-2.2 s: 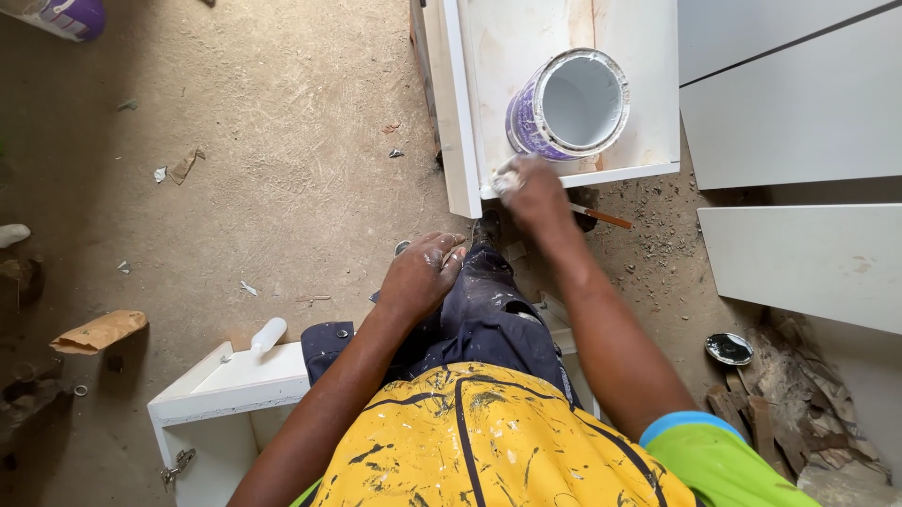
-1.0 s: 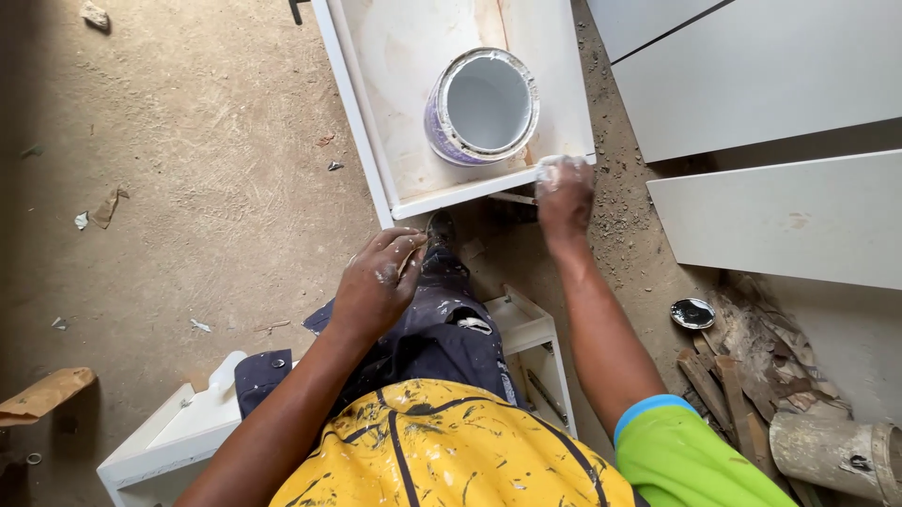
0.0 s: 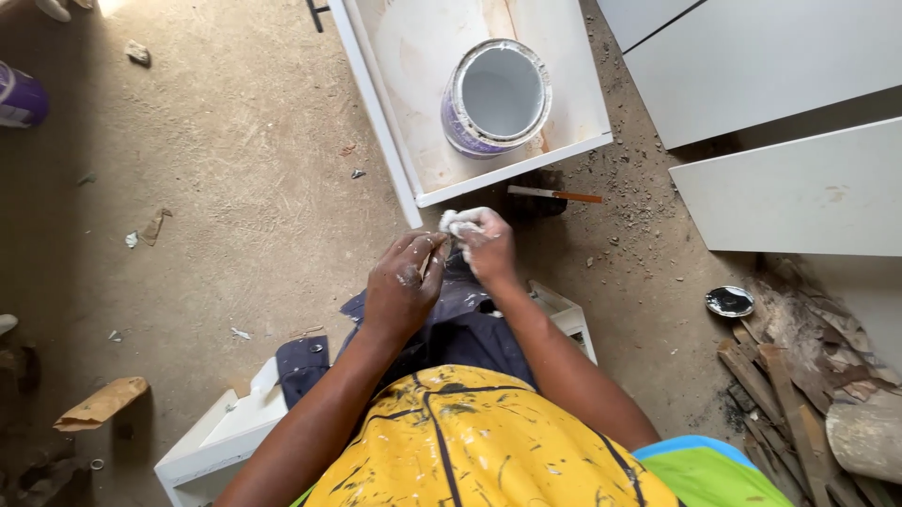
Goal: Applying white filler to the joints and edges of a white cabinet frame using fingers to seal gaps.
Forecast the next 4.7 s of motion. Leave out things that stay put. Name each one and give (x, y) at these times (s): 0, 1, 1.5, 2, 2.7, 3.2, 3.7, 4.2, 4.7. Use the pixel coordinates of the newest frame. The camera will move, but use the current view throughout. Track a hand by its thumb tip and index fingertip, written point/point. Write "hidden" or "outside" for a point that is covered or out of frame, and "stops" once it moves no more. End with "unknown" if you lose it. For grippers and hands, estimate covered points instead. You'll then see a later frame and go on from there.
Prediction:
small white paint-soaked rag wad: (455, 224) (664, 160) (717, 114) (671, 94) (589, 59) (614, 46) (514, 85) (491, 94) (473, 102)
left hand: (442, 248)/(446, 240) (581, 194)/(583, 184) (636, 164)/(609, 152) (605, 127)/(588, 118) (590, 141)/(569, 139) (698, 84)/(658, 97) (692, 76)/(648, 94) (631, 73)/(590, 101) (631, 64)/(589, 85)
right hand: (454, 228)/(455, 218) (665, 162)/(661, 151) (728, 113)/(711, 106) (673, 91)/(659, 84) (594, 57)/(580, 54) (620, 36)/(599, 47) (521, 89)/(513, 93) (478, 108)/(469, 110) (472, 107)/(465, 102)

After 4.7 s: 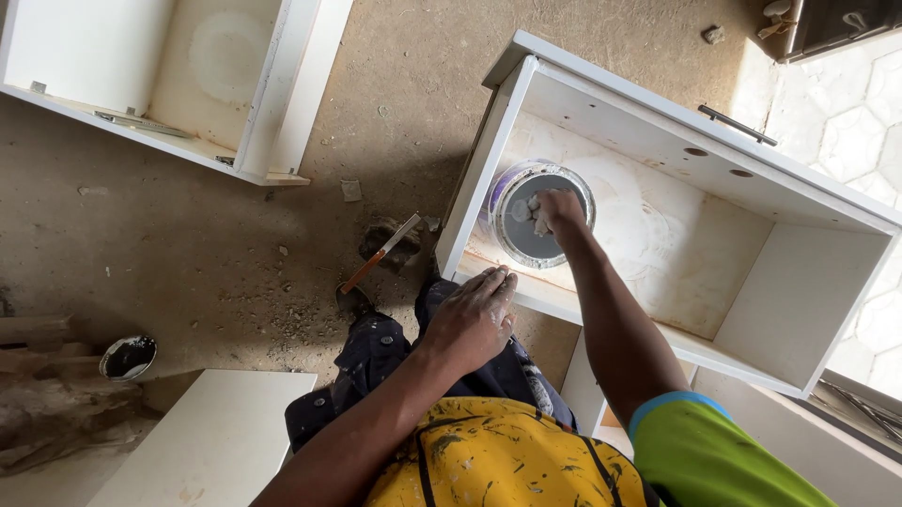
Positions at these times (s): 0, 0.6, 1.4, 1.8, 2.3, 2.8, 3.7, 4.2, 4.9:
small white paint-soaked rag wad: (538, 210) (530, 232) (537, 224) (549, 242) (523, 245) (531, 247) (565, 122) (566, 96) (556, 133)
left hand: (507, 321)/(514, 279) (508, 312)/(510, 277) (523, 300)/(523, 272) (498, 259)/(500, 261) (463, 225)/(469, 209) (445, 210)/(453, 198) (447, 157)/(456, 150) (437, 139)/(446, 136) (460, 141)/(469, 141)
right hand: (537, 204)/(541, 206) (529, 222)/(525, 227) (538, 212)/(533, 224) (551, 237)/(541, 240) (525, 250)/(523, 247) (533, 246)/(529, 246) (567, 125)/(571, 116) (565, 104)/(576, 97) (552, 140)/(562, 137)

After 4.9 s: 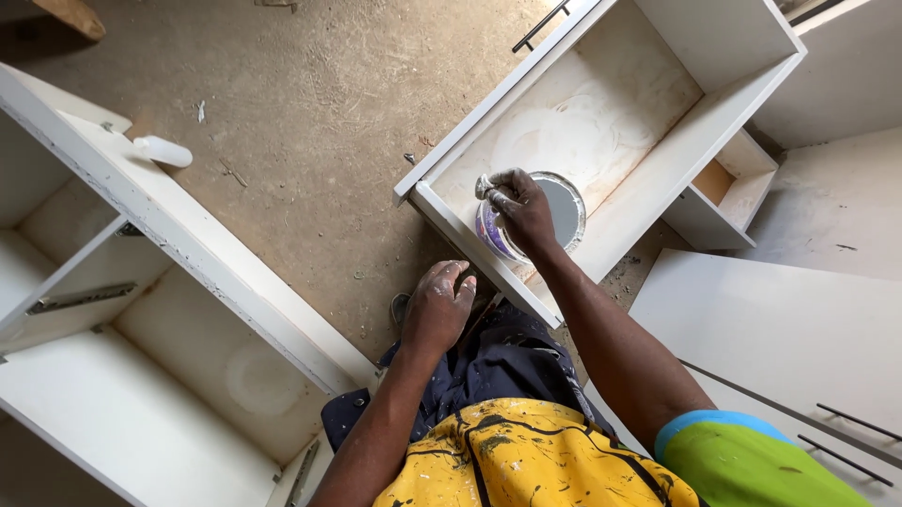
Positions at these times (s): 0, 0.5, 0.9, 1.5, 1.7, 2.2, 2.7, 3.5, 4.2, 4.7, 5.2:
small white paint-soaked rag wad: (488, 189) (515, 199) (548, 205) (566, 217) (569, 215) (543, 207) (469, 177) (431, 181) (442, 200) (429, 182) (454, 188)
left hand: (469, 280)/(466, 266) (503, 287)/(499, 273) (528, 286)/(528, 271) (594, 295)/(604, 265) (554, 273)/(598, 297) (551, 253)/(572, 247) (469, 287)/(480, 278) (441, 276)/(454, 269) (452, 273)/(464, 269) (441, 268)/(453, 263) (437, 267)/(449, 261)
right hand: (492, 195)/(493, 185) (519, 208)/(519, 199) (551, 212)/(554, 204) (569, 221)/(571, 213) (573, 220)/(576, 213) (548, 214)/(549, 203) (476, 182)/(477, 172) (447, 182)/(441, 190) (441, 197)/(439, 193) (439, 189)/(429, 187) (457, 181)/(456, 183)

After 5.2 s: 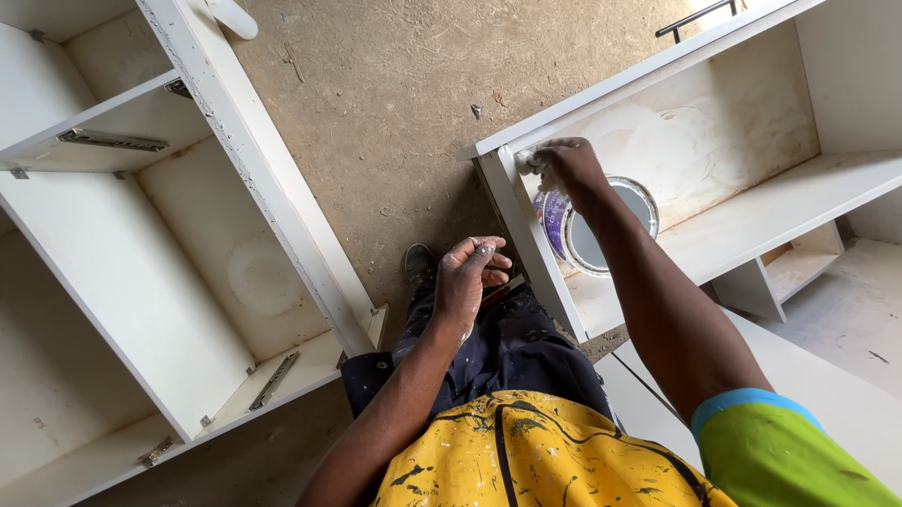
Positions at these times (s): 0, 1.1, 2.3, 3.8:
small white paint-soaked rag wad: (530, 163) (511, 151) (493, 137) (480, 229)
left hand: (491, 243)/(504, 241) (524, 223)/(539, 223) (490, 231)/(502, 225) (496, 264)/(508, 258)
right hand: (537, 157)/(534, 159) (515, 154)/(510, 155) (501, 147)/(500, 137) (490, 233)/(483, 215)

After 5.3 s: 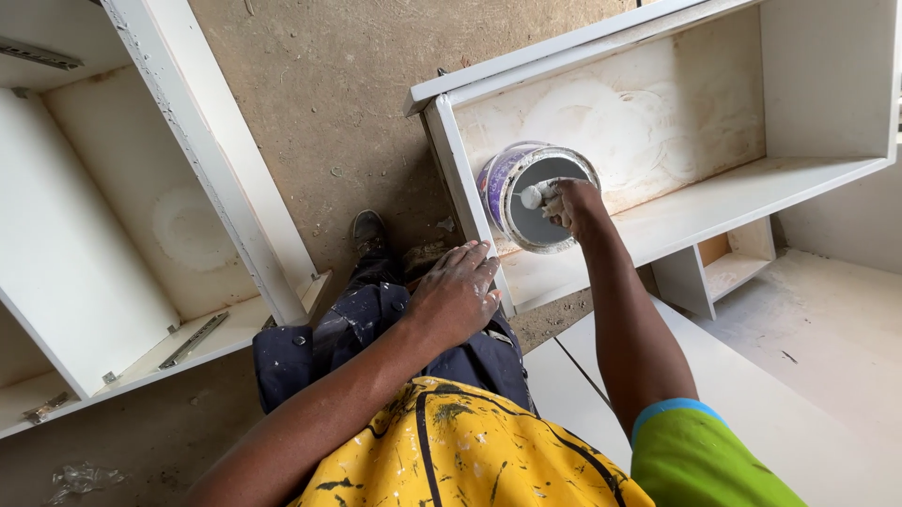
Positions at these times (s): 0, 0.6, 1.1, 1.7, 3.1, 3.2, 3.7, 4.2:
small white paint-soaked rag wad: (538, 197) (537, 220) (545, 216) (616, 296) (769, 326) (757, 319) (682, 297) (637, 301)
left hand: (497, 293)/(494, 263) (528, 296)/(522, 272) (572, 353)/(565, 321) (558, 454)/(548, 419) (648, 347)/(620, 323) (628, 345)/(600, 320) (578, 360)/(557, 339) (558, 356)/(542, 329)
right hand: (551, 191)/(548, 196) (532, 213)/(533, 216) (532, 211)/(539, 218) (623, 287)/(618, 295) (765, 307)/(789, 332) (746, 303)/(776, 328) (682, 285)/(701, 299) (647, 287)/(647, 304)

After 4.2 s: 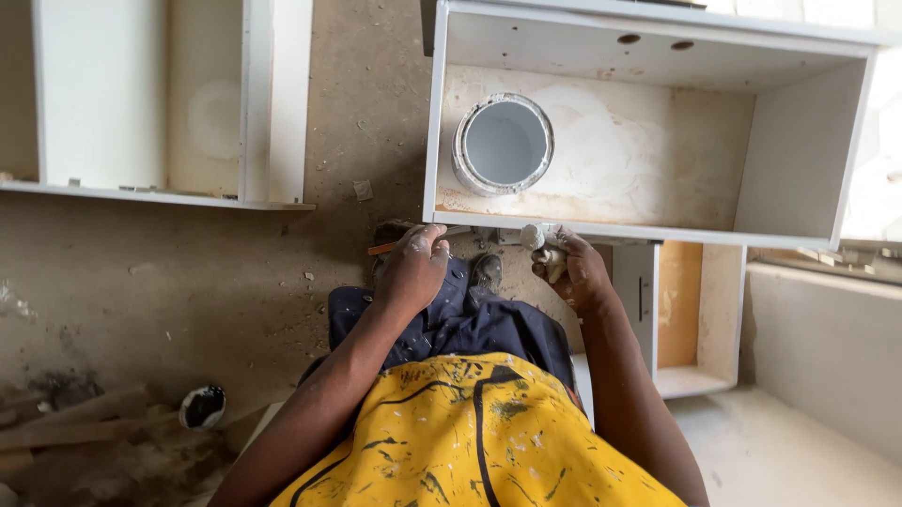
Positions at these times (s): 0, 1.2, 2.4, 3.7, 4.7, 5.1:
small white paint-soaked rag wad: (537, 239) (486, 232) (582, 231) (466, 222) (488, 213) (663, 238)
left hand: (440, 243)/(441, 227) (373, 268)/(387, 243) (387, 275)/(403, 263) (399, 275)/(419, 271) (427, 275)/(444, 274) (505, 257)/(523, 257)
right hand: (550, 230)/(544, 243) (481, 227)/(477, 224) (573, 224)/(578, 226) (452, 225)/(456, 223) (472, 223)/(477, 219) (658, 240)/(660, 239)

